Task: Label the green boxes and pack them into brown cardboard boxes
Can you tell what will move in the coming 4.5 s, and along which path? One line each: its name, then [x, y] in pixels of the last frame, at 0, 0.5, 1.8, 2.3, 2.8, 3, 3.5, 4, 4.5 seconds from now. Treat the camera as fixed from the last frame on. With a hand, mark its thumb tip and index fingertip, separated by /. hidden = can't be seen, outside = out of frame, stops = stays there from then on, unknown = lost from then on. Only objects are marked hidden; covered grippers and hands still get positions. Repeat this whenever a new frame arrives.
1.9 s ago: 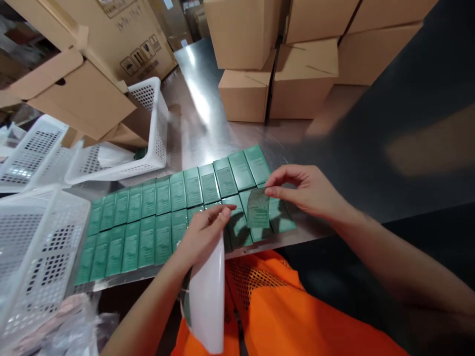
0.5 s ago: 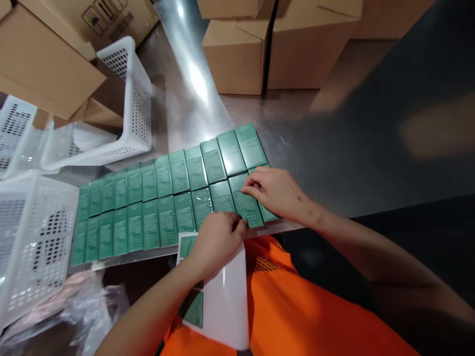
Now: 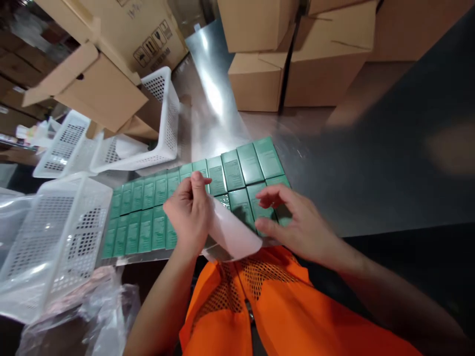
white label backing sheet: [232, 233] [213, 210] [196, 234] [192, 227] [160, 256] [207, 248] [241, 233] [244, 231] [242, 226]
green label: hidden hidden [220, 228] [212, 239] [251, 166] [248, 163] [251, 168] stops
green label: hidden hidden [173, 229] [175, 218] hidden hidden hidden hidden hidden
left hand: [199, 174]/[211, 184] [153, 156]/[166, 163] [173, 219]/[167, 206] [176, 207]/[171, 191] [174, 169]/[195, 180] [230, 172]/[233, 178] [248, 175]/[244, 188] stops
right hand: [252, 218]/[256, 197] [224, 230]/[246, 193] [224, 212]/[225, 206] [225, 235]/[221, 243] [254, 149]/[259, 147] [246, 146]/[248, 146] [247, 153]/[248, 154] [248, 153]/[249, 155] [249, 155]/[247, 146]

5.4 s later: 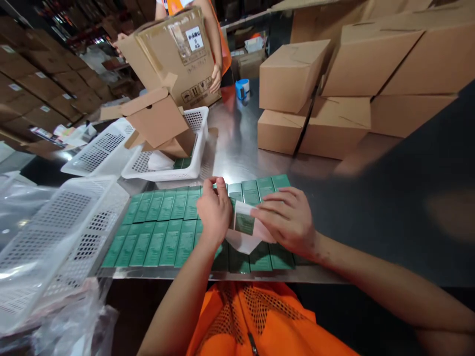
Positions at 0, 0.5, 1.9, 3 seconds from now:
white label backing sheet: [247, 229] [245, 261] [282, 257] [268, 238]
green label: [244, 222] [285, 186] [287, 198] hidden
left hand: [220, 178]/[221, 182] [265, 193]/[262, 200] [281, 203]/[278, 213] [240, 188]/[241, 195]
right hand: [257, 215]/[247, 218] [288, 174]/[292, 173] [285, 185]/[285, 186] [269, 216]/[271, 202]

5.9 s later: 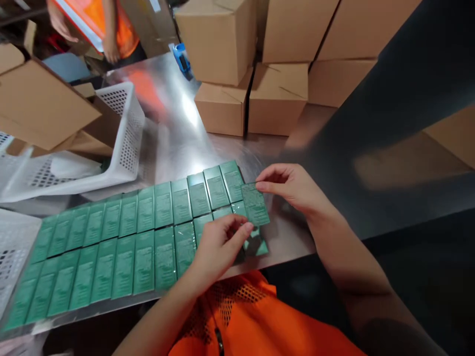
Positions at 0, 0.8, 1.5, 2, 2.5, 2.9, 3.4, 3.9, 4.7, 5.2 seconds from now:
green label: [255, 204] [252, 233] [251, 234] [251, 234] hidden hidden hidden hidden hidden hidden
green box: [43, 238] [43, 238] [43, 238] [43, 238] [43, 238] [43, 238] [43, 238] [34, 241] [16, 245] [58, 232]
green box: [24, 294] [24, 294] [24, 294] [24, 294] [24, 294] [24, 294] [24, 294] [14, 297] outside [51, 282]
green box: [60, 233] [60, 233] [60, 233] [60, 233] [60, 233] [60, 233] [60, 233] [53, 235] [41, 237] [79, 225]
green box: [43, 288] [43, 288] [43, 288] [43, 288] [43, 288] [43, 288] [43, 288] [39, 289] [31, 291] [83, 271]
green box: [77, 228] [77, 228] [77, 228] [77, 228] [77, 228] [77, 228] [77, 228] [78, 227] [79, 225] [110, 216]
green box: [64, 282] [64, 282] [64, 282] [64, 282] [64, 282] [64, 282] [64, 282] [66, 280] [70, 276] [106, 263]
green box: [94, 223] [94, 223] [94, 223] [94, 223] [94, 223] [94, 223] [94, 223] [93, 222] [91, 222] [115, 214]
green box: [84, 276] [84, 276] [84, 276] [84, 276] [84, 276] [84, 276] [84, 276] [87, 273] [92, 270] [125, 259]
green box: [111, 218] [111, 218] [111, 218] [111, 218] [111, 218] [111, 218] [111, 218] [111, 218] [109, 217] [131, 210]
green box: [104, 270] [104, 270] [104, 270] [104, 270] [104, 270] [104, 270] [104, 270] [107, 268] [110, 264] [137, 257]
green box: [129, 213] [129, 213] [129, 213] [129, 213] [129, 213] [129, 213] [129, 213] [128, 213] [128, 212] [147, 206]
green box: [124, 266] [124, 266] [124, 266] [124, 266] [124, 266] [124, 266] [124, 266] [127, 263] [131, 259] [154, 254]
green box: [146, 209] [146, 209] [146, 209] [146, 209] [146, 209] [146, 209] [146, 209] [146, 208] [145, 207] [161, 203]
green box: [144, 259] [144, 259] [144, 259] [144, 259] [144, 259] [144, 259] [144, 259] [147, 258] [150, 255] [170, 252]
green box: hidden hidden [190, 249] [190, 249] [190, 249] hidden hidden hidden [161, 258] hidden
green box: hidden hidden [215, 230] [215, 230] [215, 230] hidden hidden hidden [165, 258] hidden
green box: hidden hidden [216, 187] [216, 187] [216, 187] [216, 187] [216, 187] [212, 187] [205, 187] hidden
green box: hidden hidden [226, 227] [226, 227] [226, 227] [226, 227] [226, 227] [220, 231] [211, 238] hidden
green box: hidden hidden [232, 179] [232, 179] [232, 179] [232, 179] [232, 179] [228, 180] [220, 181] hidden
green box: hidden [250, 230] [250, 230] [250, 230] [250, 230] [250, 230] [250, 230] [241, 232] [224, 236] hidden
left hand: [251, 223]/[251, 228] [250, 245]/[246, 269] [248, 245]/[242, 268] [247, 245]/[241, 266] [274, 258]/[261, 220] [281, 284]/[261, 221] [216, 258]/[212, 231] [222, 267]/[213, 234] outside/[20, 259] unknown
right hand: [255, 190]/[258, 182] [249, 215]/[252, 214] [249, 215]/[252, 217] [249, 215]/[252, 217] [251, 180]/[257, 175] [238, 185]/[243, 175] [220, 210]/[214, 188] [242, 222]/[244, 192] [230, 196]/[245, 172] unknown

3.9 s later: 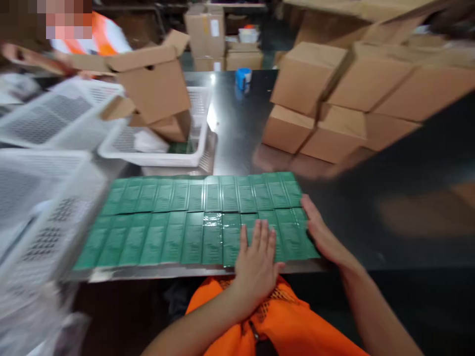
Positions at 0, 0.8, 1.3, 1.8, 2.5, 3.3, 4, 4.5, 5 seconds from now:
green box: [115, 196] [111, 195] [144, 193] [174, 191] [170, 196] [165, 201] [152, 193] stops
green box: [95, 240] [90, 240] [132, 235] [167, 231] [160, 233] [152, 235] [139, 239] stops
green box: [132, 195] [129, 194] [161, 192] [190, 191] hidden hidden [193, 192] [165, 194] [164, 191]
green box: [115, 239] [112, 238] [154, 234] [188, 230] [188, 230] [188, 230] [186, 230] [158, 237] [154, 237]
green box: [149, 194] [149, 192] [179, 192] [209, 191] stops
green box: [132, 238] [128, 237] [144, 240] [168, 244] stops
green box: [165, 193] [164, 193] [191, 191] [221, 188] stops
green box: [155, 237] [156, 235] [189, 233] [224, 230] stops
green box: [181, 193] [180, 193] [207, 189] [239, 184] stops
green box: [174, 236] [174, 234] [205, 234] [241, 233] stops
green box: [197, 193] [198, 192] [226, 190] [256, 188] stops
green box: [193, 236] [193, 234] [224, 234] [261, 233] stops
green box: [214, 193] [215, 192] [242, 190] [273, 189] stops
green box: [213, 236] [214, 235] [245, 234] [281, 234] stops
left hand: [288, 259]/[275, 230] [62, 221]/[91, 209] unknown
right hand: [310, 225]/[301, 201] [291, 202]/[301, 185] unknown

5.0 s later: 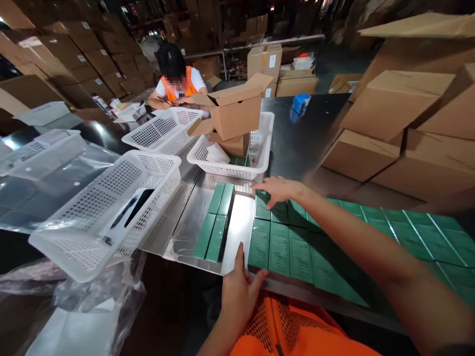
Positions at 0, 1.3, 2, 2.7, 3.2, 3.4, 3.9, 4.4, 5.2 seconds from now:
green box: [263, 205] [236, 200] [236, 200] [236, 200] [236, 200] [236, 200] hidden hidden hidden
green box: [280, 206] [280, 206] [278, 207] [250, 208] [247, 203] [249, 204] hidden hidden hidden
green box: [279, 249] [279, 249] [278, 247] [243, 243] [241, 240] [249, 242] hidden hidden hidden
green box: [301, 205] [301, 205] [301, 205] [301, 205] [301, 205] [299, 207] [295, 212] [255, 211] hidden
green box: [304, 257] [304, 257] [304, 257] [304, 257] [304, 257] [304, 257] [300, 245] [250, 245] hidden
left hand: [258, 269]/[241, 246] [121, 192]/[122, 200] [286, 274]/[263, 256] [248, 269]/[238, 255] [247, 265]/[233, 252] [256, 264]/[244, 246] [301, 200]/[294, 192] [267, 202]/[260, 190] [311, 195]/[307, 193]
right hand: [267, 208]/[251, 190] [284, 214]/[278, 194] [280, 213]/[261, 191] [255, 215]/[248, 199] [251, 216]/[242, 193] [283, 241]/[270, 206] [293, 276]/[285, 269] [246, 278]/[247, 261] [322, 289]/[302, 270]

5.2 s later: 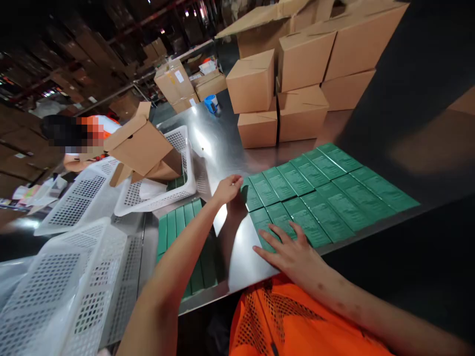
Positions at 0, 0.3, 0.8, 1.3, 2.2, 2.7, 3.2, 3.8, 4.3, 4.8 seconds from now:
green box: [251, 195] [225, 212] hidden hidden hidden hidden hidden hidden hidden hidden
green box: [263, 227] [238, 248] hidden hidden hidden hidden hidden hidden hidden hidden
green box: [264, 189] [264, 189] [264, 189] [264, 189] [221, 213] hidden hidden hidden hidden hidden
green box: [282, 220] [282, 220] [282, 220] [282, 220] [229, 251] hidden hidden hidden hidden hidden
green box: [280, 183] [280, 183] [280, 183] [280, 183] [280, 183] [280, 183] [276, 187] [230, 210] hidden hidden
green box: [306, 220] [306, 220] [306, 220] [306, 220] [306, 220] [306, 220] [298, 220] [238, 246] hidden hidden
green box: [296, 178] [296, 178] [296, 178] [296, 178] [296, 178] [296, 178] [296, 178] [296, 178] [296, 178] [265, 193]
green box: [327, 216] [327, 216] [327, 216] [327, 216] [327, 216] [327, 216] [327, 216] [327, 216] [327, 216] [287, 231]
left hand: [239, 179]/[240, 178] [228, 196]/[225, 190] [217, 205]/[212, 200] [234, 187]/[230, 181] [225, 197]/[218, 192] [231, 198]/[220, 184] [271, 173]/[267, 172] [231, 197]/[228, 183] [257, 175]/[253, 167] [259, 179]/[255, 176]
right hand: [276, 254]/[254, 250] [254, 265]/[239, 264] [224, 286]/[220, 270] [254, 277]/[247, 258] [242, 270]/[236, 268] [241, 284]/[235, 258] [314, 240]/[293, 234] [253, 267]/[242, 254] [321, 259]/[290, 249] [305, 250]/[287, 244]

